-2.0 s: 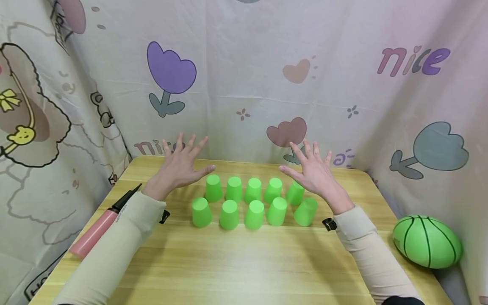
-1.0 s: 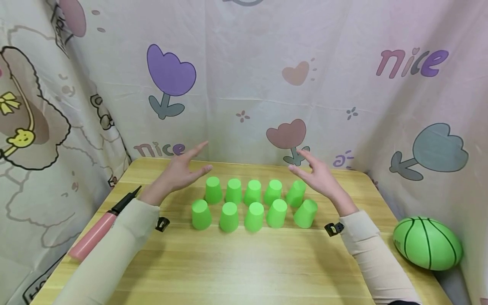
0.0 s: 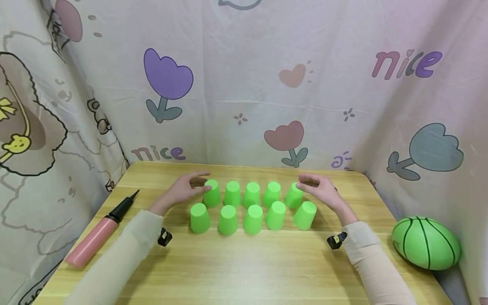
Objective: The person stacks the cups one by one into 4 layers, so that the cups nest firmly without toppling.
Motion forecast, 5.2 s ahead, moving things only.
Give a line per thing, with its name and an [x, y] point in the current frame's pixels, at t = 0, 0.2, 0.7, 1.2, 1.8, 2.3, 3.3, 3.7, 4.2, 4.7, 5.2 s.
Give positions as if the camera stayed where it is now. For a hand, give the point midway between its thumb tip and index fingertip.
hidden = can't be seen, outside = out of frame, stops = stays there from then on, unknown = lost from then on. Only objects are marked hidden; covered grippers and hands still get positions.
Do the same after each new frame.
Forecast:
green plastic cup: [212, 193] [212, 193] [212, 193] [211, 187] [216, 166] [226, 157] [230, 165] stops
green plastic cup: [294, 196] [294, 196] [294, 196] [294, 196] [294, 196] [294, 196] [294, 196] [294, 196] [295, 195] [295, 195] [291, 178]
left hand: [204, 181] [205, 184] [206, 187] [206, 180] [210, 159] [220, 151] [225, 159] [226, 161] [225, 160] [213, 152] [204, 162]
right hand: [295, 182] [294, 184] [293, 187] [293, 188] [292, 188] [292, 188] [292, 188] [292, 190] [292, 189] [292, 189] [287, 173]

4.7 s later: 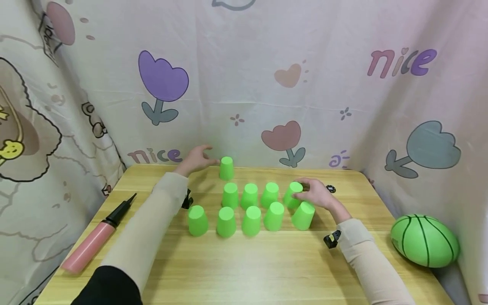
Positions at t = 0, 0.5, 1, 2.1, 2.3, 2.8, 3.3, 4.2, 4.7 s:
green plastic cup: [293, 195] [288, 178] [266, 164] [245, 164] [243, 166] stops
green plastic cup: [198, 220] [198, 220] [198, 220] [198, 220] [198, 220] [198, 220] [197, 221] [195, 214] [197, 189]
left hand: [209, 154] [201, 164] [191, 192] [191, 215] [191, 216] [191, 217] [192, 218] [191, 210] [194, 182]
right hand: [290, 189] [284, 173] [262, 159] [238, 159] [238, 162] [237, 164] [237, 164] [248, 157] [279, 163]

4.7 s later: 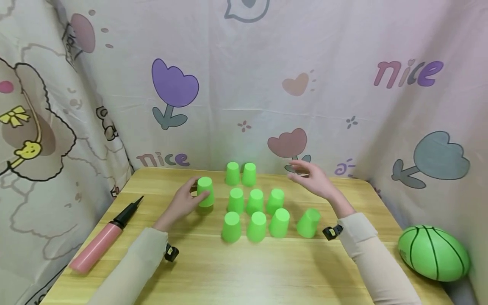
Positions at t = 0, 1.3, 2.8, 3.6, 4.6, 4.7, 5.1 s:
green plastic cup: [205, 192] [215, 175] [217, 173] stops
green plastic cup: [309, 223] [309, 223] [309, 221] [307, 203] [288, 179] [286, 179] [277, 176]
left hand: [201, 186] [208, 169] [208, 165] [202, 173] [219, 202] [220, 206] [225, 215]
right hand: [285, 169] [310, 219] [306, 223] [305, 204] [285, 180] [282, 179] [273, 177]

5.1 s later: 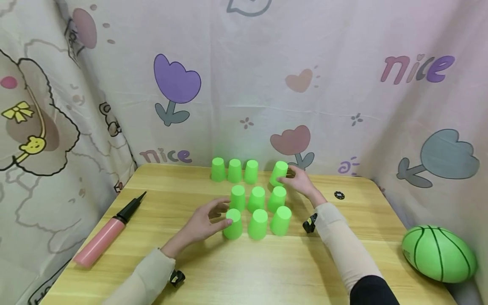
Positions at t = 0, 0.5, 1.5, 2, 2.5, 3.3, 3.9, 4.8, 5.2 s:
green plastic cup: [278, 174] [270, 174] stops
green plastic cup: [233, 224] [233, 224] [233, 224] [232, 222] [223, 209] [219, 181] [222, 165] [226, 155] [227, 154]
left hand: [226, 212] [229, 219] [230, 224] [229, 222] [220, 210] [215, 179] [217, 162] [220, 151] [221, 150]
right hand: [275, 175] [267, 173] [263, 174] [265, 172] [276, 168] [292, 186] [291, 213] [281, 224] [280, 224]

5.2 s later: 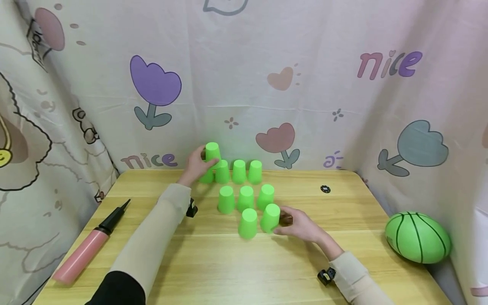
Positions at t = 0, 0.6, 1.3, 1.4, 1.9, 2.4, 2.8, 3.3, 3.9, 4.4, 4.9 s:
green plastic cup: [270, 218] [270, 218] [271, 218] [271, 218] [272, 216] [276, 189] [264, 168] [254, 156] [251, 155] stops
left hand: [207, 151] [208, 150] [207, 151] [207, 150] [204, 150] [196, 159] [199, 175] [210, 189] [220, 195] stops
right hand: [269, 223] [267, 223] [266, 223] [266, 223] [269, 219] [272, 194] [260, 172] [250, 161] [247, 158] stops

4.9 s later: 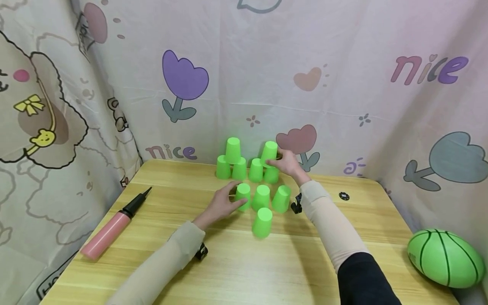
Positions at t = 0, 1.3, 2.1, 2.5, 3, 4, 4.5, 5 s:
green plastic cup: [242, 197] [244, 189] [253, 162] [252, 156] [253, 154] stops
left hand: [240, 193] [240, 184] [249, 155] [248, 149] [248, 147] [246, 144] [246, 141] [245, 147]
right hand: [264, 158] [278, 159] [289, 184] [283, 194] [278, 199] unknown

